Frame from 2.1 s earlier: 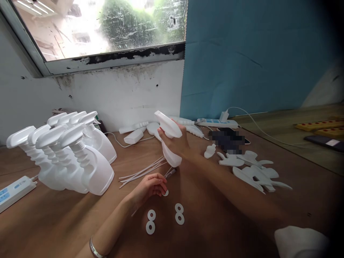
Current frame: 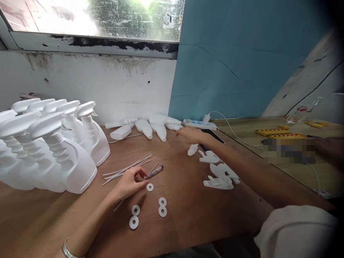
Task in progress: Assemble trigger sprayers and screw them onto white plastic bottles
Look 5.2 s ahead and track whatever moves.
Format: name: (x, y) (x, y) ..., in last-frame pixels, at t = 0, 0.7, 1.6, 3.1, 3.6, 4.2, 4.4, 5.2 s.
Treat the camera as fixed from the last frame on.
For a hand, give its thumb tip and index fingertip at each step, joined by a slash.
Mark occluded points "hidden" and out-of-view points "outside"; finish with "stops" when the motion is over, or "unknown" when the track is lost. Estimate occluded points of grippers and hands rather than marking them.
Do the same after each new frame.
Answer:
white trigger sprayer head: (193, 149) (180, 152) (154, 183) stops
white ring gasket: (150, 187) (151, 187) (151, 180) (152, 184) (153, 185) hidden hidden (153, 183)
left hand: (148, 181)/(146, 179) (153, 185)/(151, 185) (152, 176)/(148, 176) (154, 187)/(149, 186) (154, 189)/(150, 186) (153, 187)/(148, 188) (152, 188)/(148, 187) (153, 188)/(152, 182)
right hand: (186, 141)/(177, 137) (178, 156)/(176, 150) (151, 190)/(152, 182) (151, 191)/(153, 188) (152, 190)/(154, 188) (152, 189)/(152, 190) (152, 190)/(151, 190) (153, 190)/(157, 183)

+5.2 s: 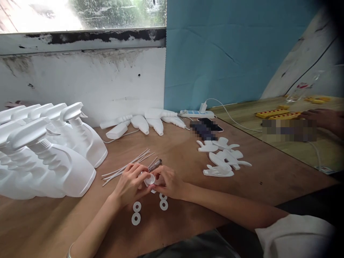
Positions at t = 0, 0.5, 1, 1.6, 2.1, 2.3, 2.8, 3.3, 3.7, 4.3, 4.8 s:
thin white dip tube: hidden hidden hidden hidden hidden hidden hidden (125, 146) (111, 152) (114, 151) (116, 151)
left hand: (152, 183)/(151, 178) (151, 185)/(153, 180) (143, 175)/(140, 175) (142, 171)/(144, 171) (136, 178)/(134, 180) (132, 173)/(130, 176) (127, 165)/(132, 160) (127, 157)/(130, 157) (127, 159)/(131, 162) (132, 160)/(137, 165) (133, 160)/(137, 165)

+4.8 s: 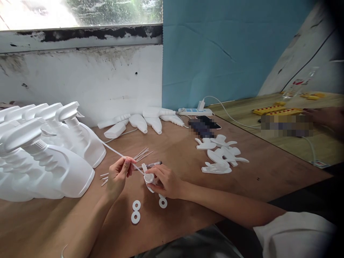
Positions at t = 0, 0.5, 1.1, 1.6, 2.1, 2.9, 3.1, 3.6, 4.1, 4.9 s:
white trigger sprayer head: (149, 178) (149, 179) (149, 179) (149, 178) (149, 178) (149, 180) (149, 180) (150, 181) (150, 179) (141, 174)
thin white dip tube: (113, 150) (114, 150) (113, 152) (112, 151) (119, 151) (132, 142) (129, 144) (131, 160) (123, 151) (155, 144)
left hand: (131, 159)/(136, 164) (133, 160)/(137, 165) (132, 161)/(136, 165) (132, 161)/(136, 165) (142, 168)/(144, 172) (150, 174)/(148, 176) (149, 173)/(147, 177) (148, 174)/(145, 179) (149, 173)/(147, 177) (142, 176)/(145, 169)
right hand: (149, 184)/(147, 176) (149, 184)/(147, 175) (149, 184)/(147, 176) (149, 185)/(147, 176) (149, 184)/(148, 176) (148, 186)/(148, 176) (148, 186)/(148, 176) (147, 186)/(149, 178) (147, 185)/(148, 175) (147, 171)/(145, 167)

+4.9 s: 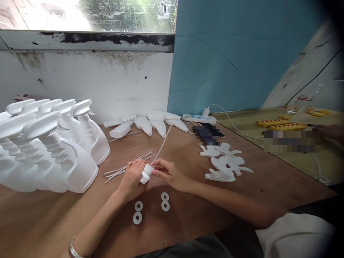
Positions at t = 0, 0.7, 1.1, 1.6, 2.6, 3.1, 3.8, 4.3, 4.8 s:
white trigger sprayer head: (146, 174) (139, 170) (138, 169) (138, 168) (126, 161) (132, 169) (137, 169) stops
white plastic bottle: (162, 115) (162, 115) (157, 116) (167, 102) (156, 111) (176, 137) (177, 154) stops
thin white dip tube: (162, 145) (156, 143) (155, 143) (153, 144) (136, 148) hidden hidden hidden hidden
left hand: (146, 176)/(150, 170) (141, 169)/(141, 171) (141, 169)/(141, 171) (141, 169)/(139, 170) (136, 159)/(137, 161) (134, 155)/(141, 165) (149, 167)/(148, 165) stops
right hand: (153, 171)/(151, 168) (173, 124)/(172, 114) (166, 122)/(168, 113) (164, 107)/(163, 110) (143, 128)/(144, 127) (149, 155)/(149, 154) (159, 162)/(159, 160) (159, 162)/(157, 163) (159, 162)/(157, 162)

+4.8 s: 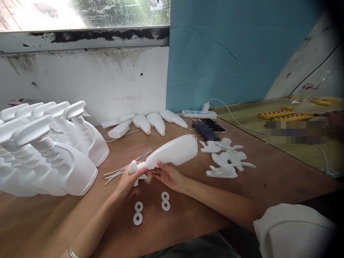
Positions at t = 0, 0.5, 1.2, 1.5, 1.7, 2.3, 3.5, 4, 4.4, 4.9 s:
white trigger sprayer head: (136, 171) (136, 171) (136, 170) (136, 170) (136, 171) (140, 177) (141, 178) (151, 170) (76, 114) (90, 118)
white plastic bottle: (173, 151) (172, 151) (172, 151) (172, 151) (171, 151) (171, 149) (171, 152) (167, 151) (111, 144) (106, 150)
left hand: (147, 166)/(146, 168) (146, 165)/(146, 169) (151, 171)/(145, 171) (148, 167)/(146, 175) (149, 171)/(145, 173) (149, 176)/(147, 172) (153, 184)/(135, 168) (173, 161)/(152, 135) (99, 114)/(78, 101) (105, 120)/(90, 109)
right hand: (157, 162)/(155, 162) (157, 162)/(155, 162) (157, 162)/(155, 162) (157, 162)/(154, 161) (157, 162)/(155, 161) (156, 162)/(156, 163) (161, 162)/(156, 161) (170, 160)/(155, 162) (153, 180)/(149, 178) (151, 181)/(150, 181)

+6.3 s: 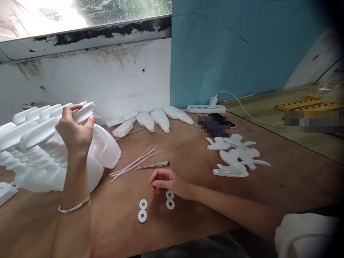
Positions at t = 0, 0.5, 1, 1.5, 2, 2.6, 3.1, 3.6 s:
white trigger sprayer head: (231, 171) (231, 171) (228, 170) (195, 173) (171, 171) (168, 176) (167, 176) (168, 179)
white ring gasket: (170, 194) (170, 194) (170, 194) (169, 189) (168, 183) (169, 175) stops
left hand: (94, 117)/(82, 104) (97, 116)/(87, 98) (166, 200)/(168, 191) (169, 205)/(171, 194) (168, 184)/(164, 184) (171, 175)/(169, 169) (170, 180)/(169, 174) (171, 182)/(169, 178)
right hand: (153, 183)/(153, 183) (154, 180)/(154, 180) (236, 174)/(229, 159) (199, 180)/(204, 176) (169, 178)/(171, 172) (169, 182)/(167, 173) (170, 181)/(169, 173) (170, 185)/(168, 177)

